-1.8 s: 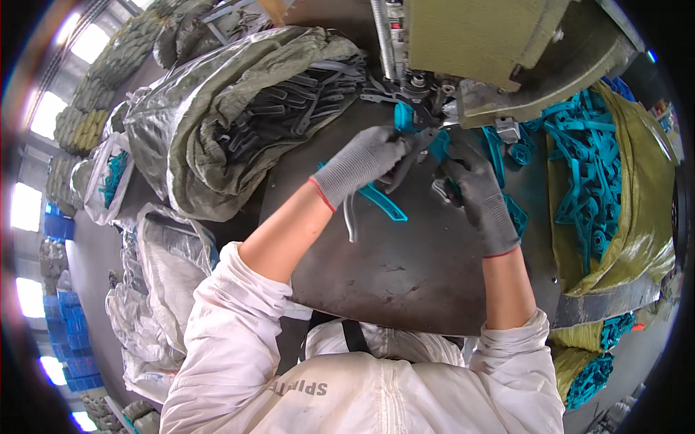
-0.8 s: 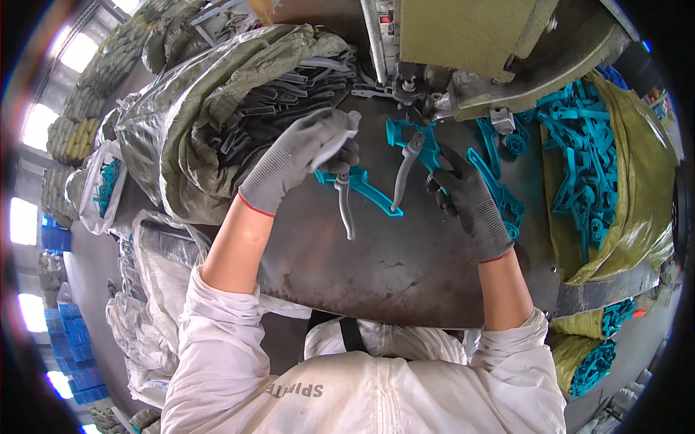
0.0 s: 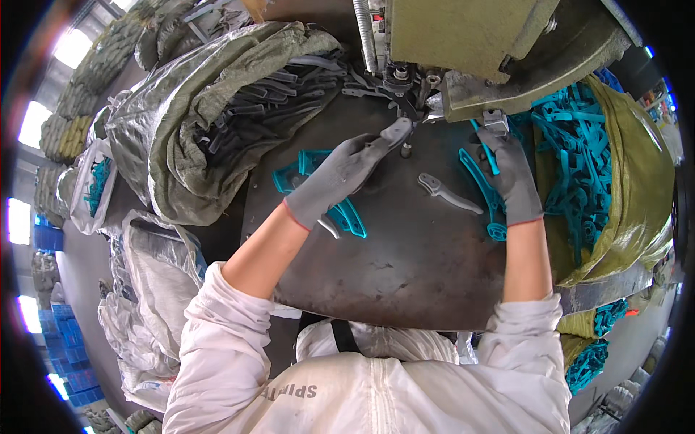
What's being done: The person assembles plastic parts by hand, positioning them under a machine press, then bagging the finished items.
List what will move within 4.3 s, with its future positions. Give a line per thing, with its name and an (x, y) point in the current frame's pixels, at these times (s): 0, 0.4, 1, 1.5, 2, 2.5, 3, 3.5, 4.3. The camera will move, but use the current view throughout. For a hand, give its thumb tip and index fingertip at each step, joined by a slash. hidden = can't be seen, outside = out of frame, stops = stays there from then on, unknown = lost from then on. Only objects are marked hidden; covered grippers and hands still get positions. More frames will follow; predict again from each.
teal plastic handle frame: (485, 146) (426, 138) (425, 139) (423, 150) (348, 199) stops
grey plastic lever: (388, 141) (391, 149) (389, 156) (400, 172) (371, 183) (339, 196) (310, 208) stops
teal plastic handle frame: (491, 197) (491, 197) (491, 197) (491, 197) (496, 203) (463, 136) (426, 145) (423, 145) hidden
grey plastic lever: hidden hidden (321, 106) (356, 139) (368, 159) (389, 147) (400, 158) (393, 160) hidden
left hand: (384, 142)/(388, 149) (398, 141)/(399, 147) (302, 118)/(297, 109) (358, 142)/(352, 159) (377, 158)/(374, 168) (403, 136)/(398, 146) (333, 132)/(335, 128) (253, 141)/(254, 128) (387, 159)/(387, 161)
right hand: (477, 144)/(476, 124) (432, 158)/(428, 145) (427, 166)/(424, 144) (429, 175)/(423, 154) (506, 187)/(487, 173) (462, 153)/(459, 139) (433, 166)/(430, 142) (433, 165)/(432, 141) (478, 172)/(491, 149)

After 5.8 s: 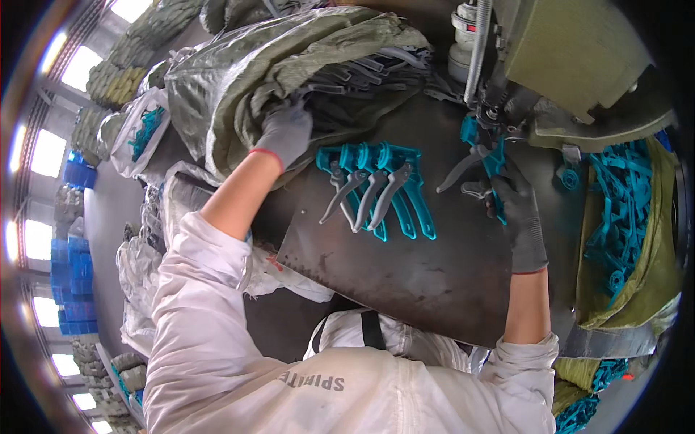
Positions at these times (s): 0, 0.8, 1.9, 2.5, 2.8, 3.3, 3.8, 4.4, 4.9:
teal plastic handle frame: (493, 161) (492, 146) hidden (425, 198) (425, 198) (425, 198) (425, 198) (425, 198) hidden
grey plastic lever: (460, 168) hidden hidden hidden (416, 201) stops
grey plastic lever: (478, 191) (478, 191) hidden (417, 143) (453, 157) (454, 163) (461, 170) (460, 175) hidden
grey plastic lever: hidden (492, 173) (468, 177) (414, 131) (455, 125) (459, 128) (428, 121) (438, 135) (485, 155)
teal plastic handle frame: hidden hidden hidden (592, 229) (562, 192) (515, 166) (495, 166) (495, 172) (430, 189)
left hand: (301, 128)/(303, 118) (483, 182)/(480, 176) (453, 180)/(463, 161) (419, 156)/(411, 143) (466, 143)/(461, 141) (464, 152)/(464, 145) (431, 144)/(426, 136) (447, 139)/(440, 158) (489, 158)/(473, 171)
right hand: (494, 178)/(495, 156) (468, 176)/(467, 164) (600, 226)/(604, 236) (588, 199)/(601, 189) (555, 171)/(561, 156) (503, 178)/(508, 149) (495, 180)/(503, 153) (496, 188)/(499, 168) (501, 198)/(506, 178)

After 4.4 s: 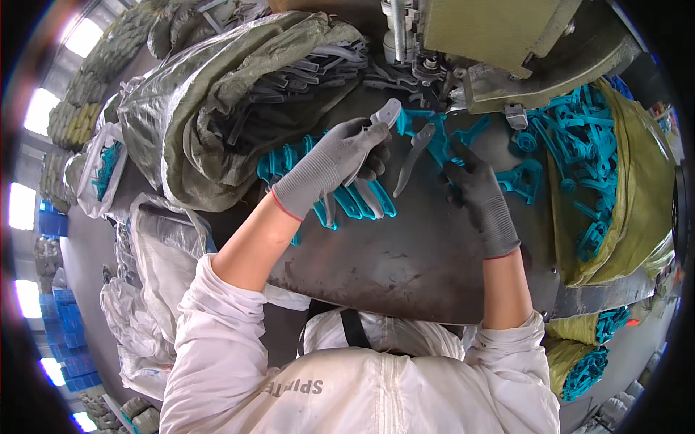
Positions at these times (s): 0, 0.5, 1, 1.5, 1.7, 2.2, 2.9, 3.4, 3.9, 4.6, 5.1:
grey plastic lever: (379, 122) (431, 133) (412, 139) (409, 145) (407, 151) (409, 159) hidden hidden hidden hidden hidden
teal plastic handle frame: (441, 148) (376, 177) (376, 177) (376, 177) (376, 177) (376, 177) hidden hidden hidden hidden hidden
teal plastic handle frame: (467, 135) (467, 135) (473, 133) (442, 137) (442, 139) (440, 143) (381, 183) (381, 183) (381, 183) (381, 183) hidden
teal plastic handle frame: (519, 179) (519, 179) hidden hidden hidden hidden (459, 157) (451, 132) (441, 138) (438, 145) (375, 186)
grey plastic lever: hidden hidden hidden hidden hidden hidden (400, 142) (407, 140) (411, 152) (412, 161) hidden
grey plastic lever: hidden hidden hidden hidden hidden hidden hidden hidden hidden (368, 113) (403, 152)
left hand: (388, 124)/(385, 145) (435, 135)/(423, 152) (424, 130)/(408, 136) (399, 134)/(388, 134) (327, 82)/(326, 78) (294, 87)/(285, 69) (406, 153)/(402, 150) (399, 150)/(409, 143) (382, 118)/(375, 119) (352, 122)/(359, 108) (389, 172)/(391, 160)
right hand: (449, 165)/(451, 144) (457, 174)/(460, 153) (470, 149)/(469, 132) (449, 161)/(452, 132) (447, 162)/(456, 134) (448, 171)/(448, 147) (488, 149)/(467, 125) (460, 151)/(458, 131) (443, 156)/(441, 134) (447, 164)/(443, 143) (498, 121)/(496, 122)

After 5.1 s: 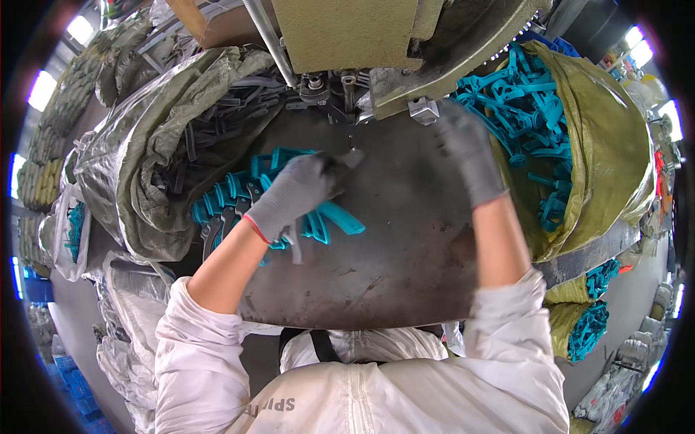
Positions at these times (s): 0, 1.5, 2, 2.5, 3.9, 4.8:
teal plastic handle frame: hidden (377, 142) (378, 155) (298, 219) stops
grey plastic lever: (341, 166) (346, 160) (357, 175) hidden hidden (266, 221)
teal plastic handle frame: hidden hidden hidden hidden (414, 141) (368, 149)
grey plastic lever: hidden hidden (312, 145) (332, 168) (336, 145) (346, 166)
left hand: (330, 188)/(331, 176) (198, 124)/(194, 103) (294, 156)/(290, 152) (316, 189)/(323, 178) (334, 158)/(339, 167) (245, 107)/(242, 104)
right hand: (435, 114)/(435, 114) (388, 165)/(387, 137) (387, 178)/(381, 159) (546, 109)/(555, 110) (427, 157)/(430, 128) (383, 164)/(380, 139)

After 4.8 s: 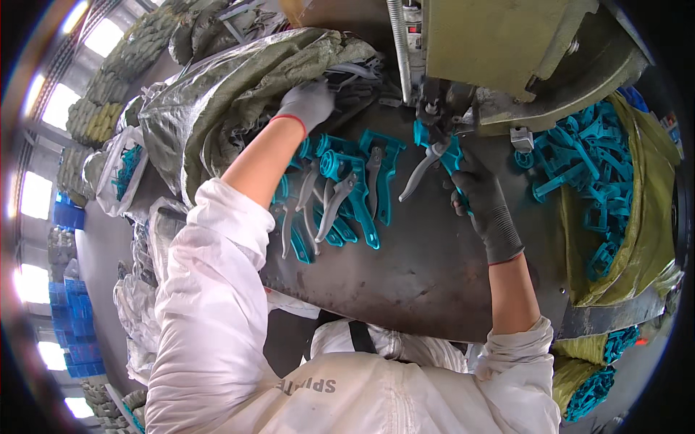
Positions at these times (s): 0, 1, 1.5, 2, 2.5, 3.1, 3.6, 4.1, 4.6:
teal plastic handle frame: (451, 158) (451, 167) (393, 194) (393, 194) (393, 194) (393, 194) hidden hidden hidden
grey plastic lever: (420, 170) hidden hidden hidden (367, 197) (367, 197) hidden hidden hidden
teal plastic handle frame: hidden hidden (531, 158) (451, 151) (447, 153) (458, 165) (398, 201) stops
grey plastic lever: hidden (459, 159) (412, 151) (421, 161) (421, 165) (433, 183) (405, 198) (375, 214) (375, 214)
teal plastic handle frame: hidden hidden hidden hidden hidden hidden (572, 151) (466, 150) (450, 155)
grey plastic lever: hidden hidden hidden hidden hidden (414, 146) (412, 163) (426, 156) (417, 169)
left hand: (329, 92)/(325, 88) (458, 168)/(449, 179) (413, 152)/(412, 161) (419, 170)/(418, 167) (258, 126)/(254, 109) (403, 149)/(394, 149) (405, 182)/(403, 171) (436, 145)/(434, 154) (324, 98)/(322, 97)
right hand: (456, 176)/(456, 151) (453, 179)/(449, 164) (532, 183)/(535, 160) (444, 159)/(443, 138) (457, 171)/(457, 150) (459, 183)/(454, 163) (572, 164)/(568, 144) (471, 170)/(472, 152) (454, 174)/(456, 150)

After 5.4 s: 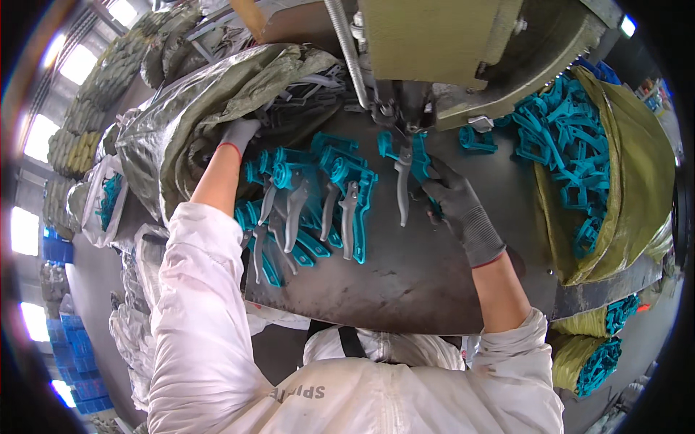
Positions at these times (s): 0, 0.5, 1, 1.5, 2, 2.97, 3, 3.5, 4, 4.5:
teal plastic handle frame: (419, 161) (353, 216) (353, 216) (353, 216) (353, 216) hidden hidden hidden hidden hidden
grey plastic lever: (403, 184) (377, 219) (377, 219) (377, 219) (377, 219) hidden hidden hidden hidden hidden
teal plastic handle frame: hidden (533, 128) (515, 134) (428, 145) (420, 155) (396, 148) (380, 152) (340, 213) stops
grey plastic lever: hidden (318, 122) (374, 163) (385, 161) (392, 171) (377, 155) (377, 155) hidden hidden hidden
teal plastic handle frame: hidden hidden hidden hidden hidden hidden hidden (512, 137) (483, 144) (415, 149)
grey plastic lever: hidden hidden hidden hidden hidden (430, 169) (426, 169) (362, 150) (381, 153) (389, 162)
left hand: (260, 119)/(251, 109) (321, 127)/(335, 119) (368, 185)/(365, 173) (398, 147)/(399, 160) (330, 125)/(330, 122) (406, 189)/(397, 180) (416, 191)/(409, 181) (360, 177)/(356, 177) (382, 153)/(383, 160) (392, 161)/(387, 167)
right hand: (422, 187)/(423, 160) (547, 137)/(549, 117) (527, 148)/(531, 131) (436, 164)/(436, 143) (427, 172)/(426, 145) (412, 187)/(406, 167) (410, 192)/(403, 170) (512, 135)/(517, 133) (497, 156)/(498, 139) (426, 167)/(426, 142)

